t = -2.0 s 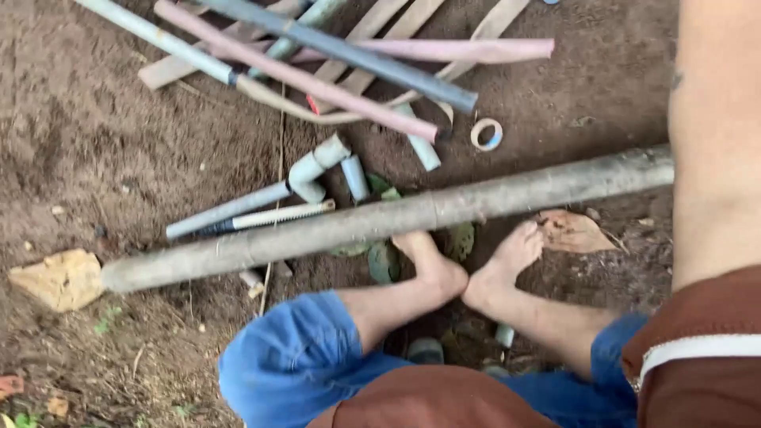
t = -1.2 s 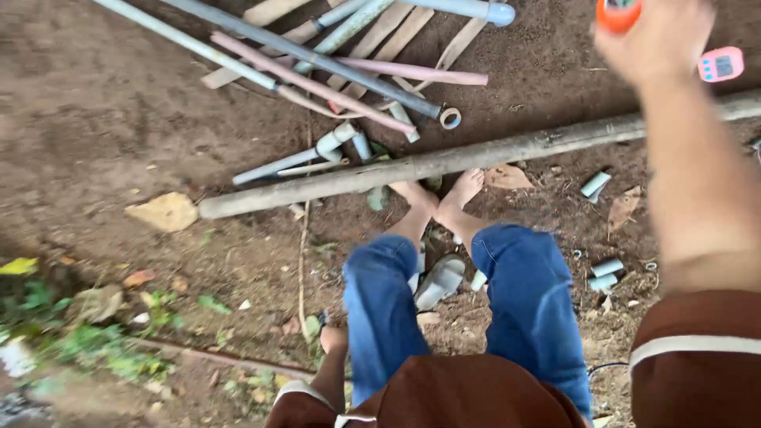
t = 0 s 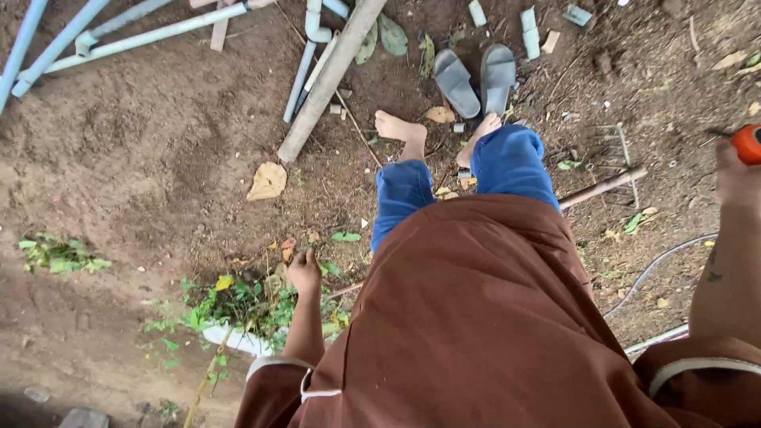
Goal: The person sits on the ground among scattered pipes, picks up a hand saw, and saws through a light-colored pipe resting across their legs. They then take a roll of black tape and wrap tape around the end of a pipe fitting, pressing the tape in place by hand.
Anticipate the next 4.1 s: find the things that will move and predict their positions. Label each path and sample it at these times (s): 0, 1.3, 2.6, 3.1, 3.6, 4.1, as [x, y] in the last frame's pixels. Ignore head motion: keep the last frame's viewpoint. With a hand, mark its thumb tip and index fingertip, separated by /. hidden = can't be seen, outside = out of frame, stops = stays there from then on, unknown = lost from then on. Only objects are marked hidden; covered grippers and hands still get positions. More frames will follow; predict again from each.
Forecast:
orange tape measure: [748, 144] [719, 137] outside outside outside outside
left hand: [307, 251]/[310, 252] [324, 238]/[325, 233] [387, 263]/[395, 263] [399, 239]/[394, 233] [387, 233]/[390, 231] [401, 222]/[404, 227]
right hand: [724, 147]/[752, 148] [688, 147]/[738, 121] outside [595, 22]/outside [527, 24]/outside outside

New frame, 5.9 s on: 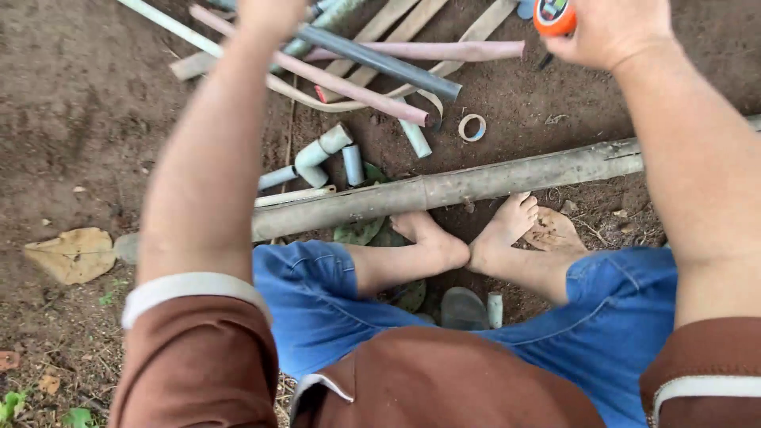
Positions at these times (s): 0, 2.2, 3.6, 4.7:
orange tape measure: [554, 15] [575, 74] [540, 132] [498, 71]
left hand: [345, 56]/[342, 56] [437, 247]/[413, 229] [444, 251]/[432, 221] [295, 226]/[295, 225]
right hand: [551, 38]/[584, 27] [550, 104]/[586, 76] [519, 149]/[549, 117] [484, 109]/[506, 79]

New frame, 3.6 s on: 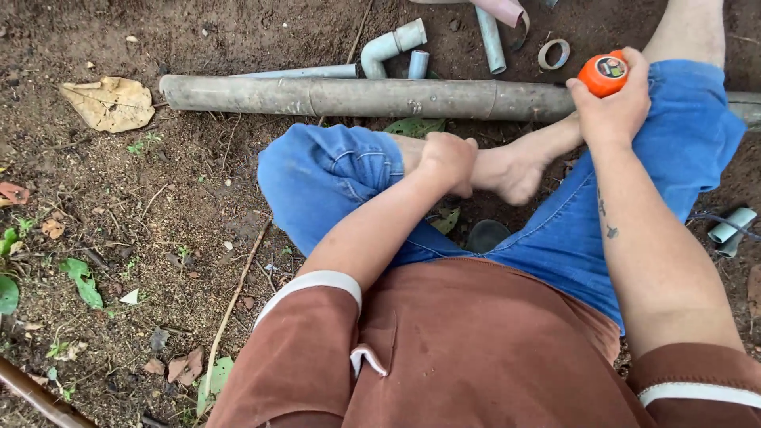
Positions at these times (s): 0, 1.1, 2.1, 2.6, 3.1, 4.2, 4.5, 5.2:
orange tape measure: [604, 74] outside stops
short blue-gray pipe: [297, 73] [297, 73] [297, 73] [297, 73] [271, 66] hidden hidden hidden
left hand: [460, 190]/[455, 156] [308, 127]/[308, 126] [353, 247]/[348, 228] [348, 247]/[350, 216] [298, 67]/[292, 59] unknown
right hand: [574, 89]/[622, 54] [545, 39]/[584, 3] [542, 101]/[548, 84] [545, 115]/[557, 99] [552, 116]/[561, 105] [550, 101]/[556, 90] [551, 96]/[557, 88] [541, 91]/[547, 80]

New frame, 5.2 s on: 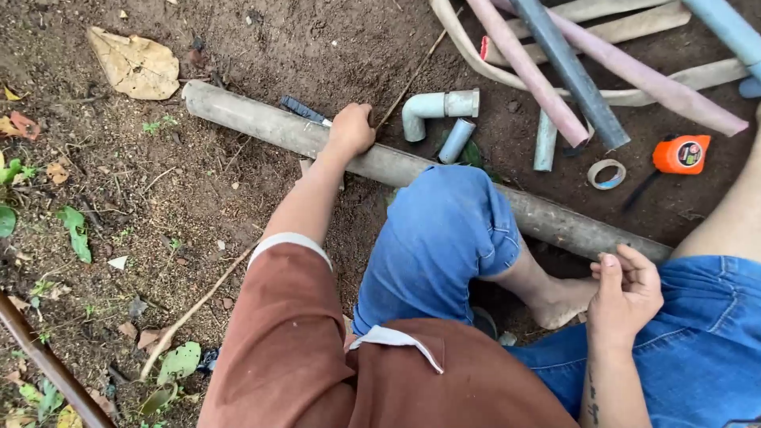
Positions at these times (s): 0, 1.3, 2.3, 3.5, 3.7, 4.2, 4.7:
hand saw with black handle: [312, 115] [290, 119] [323, 55] [720, 154] [736, 211] [653, 209] [672, 202]
long gray bamboo pole: [517, 212] [517, 212] [517, 212] [517, 212] [517, 212] [570, 206] [574, 203]
left hand: [369, 133]/[366, 122] [330, 122]/[323, 124] [285, 67]/[286, 70] [641, 234]/[662, 186] [456, 142]/[469, 132] [427, 133]/[442, 129] [435, 121]/[443, 117]
right hand: [609, 257]/[620, 247] [604, 267]/[615, 257] [593, 235]/[596, 226] [644, 269]/[639, 253] [658, 281]/[640, 279] [605, 249]/[599, 252] [614, 240]/[606, 239]

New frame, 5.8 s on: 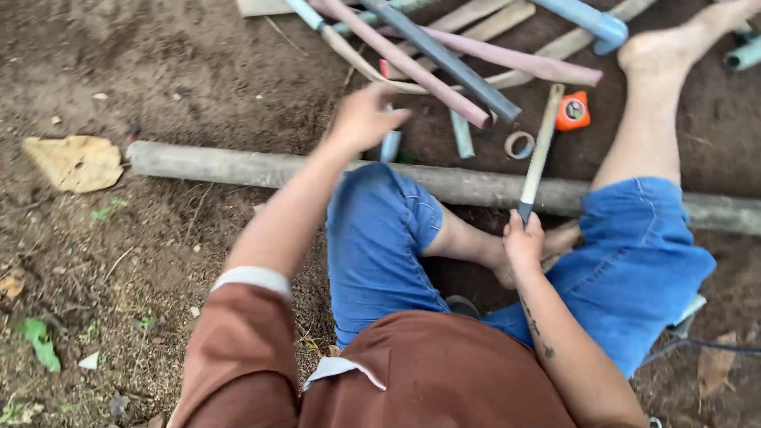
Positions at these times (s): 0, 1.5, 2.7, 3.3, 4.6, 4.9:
hand saw with black handle: [539, 158] [541, 141] [491, 167] [500, 167] [559, 177] [557, 179]
thin pink pipe: [398, 59] [497, 126] [471, 154] [477, 160] [477, 160] [468, 165]
long dark gray pipe: [438, 55] [438, 55] [438, 55] [410, 31] outside outside
left hand: [395, 124]/[387, 95] [425, 153]/[427, 147] [454, 174]/[443, 152] [469, 62]/[464, 71] [492, 144]/[478, 128] [446, 174]/[439, 157]
right hand: [514, 212]/[507, 217] [531, 220]/[539, 202] [506, 238]/[509, 206] [514, 235]/[518, 208] [535, 248]/[539, 233] [534, 244]/[541, 232]

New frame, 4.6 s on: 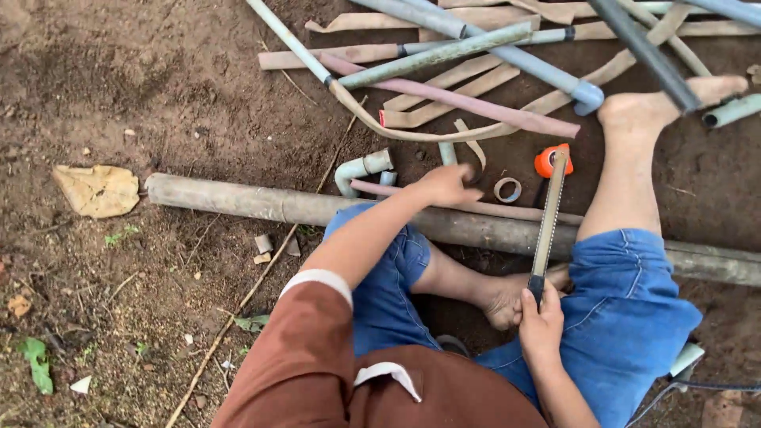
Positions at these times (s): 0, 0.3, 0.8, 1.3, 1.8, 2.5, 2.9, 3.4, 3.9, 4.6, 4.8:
hand saw with black handle: [548, 226] [547, 228] [502, 222] [484, 223] [483, 224] [490, 243] [498, 234] [486, 218] [485, 223] [481, 213] [487, 227]
thin pink pipe: [473, 206] [465, 210] [471, 216] [474, 218] [470, 216] [471, 211] [469, 216] [465, 216] stops
left hand: [485, 193]/[472, 177] [442, 218]/[437, 202] [462, 222]/[453, 212] [463, 224]/[450, 213] [463, 227]/[451, 210] [466, 191]/[442, 186] [471, 215]/[451, 217] [465, 221]/[449, 213] stops
right hand: [527, 294]/[531, 279] [526, 290]/[534, 278] [512, 297]/[526, 268] [501, 294]/[505, 258] [497, 295]/[502, 257] [503, 315]/[511, 281] [503, 304]/[513, 271] [497, 295]/[504, 259] [500, 297]/[504, 260] [495, 280]/[497, 244] [499, 277]/[505, 256]

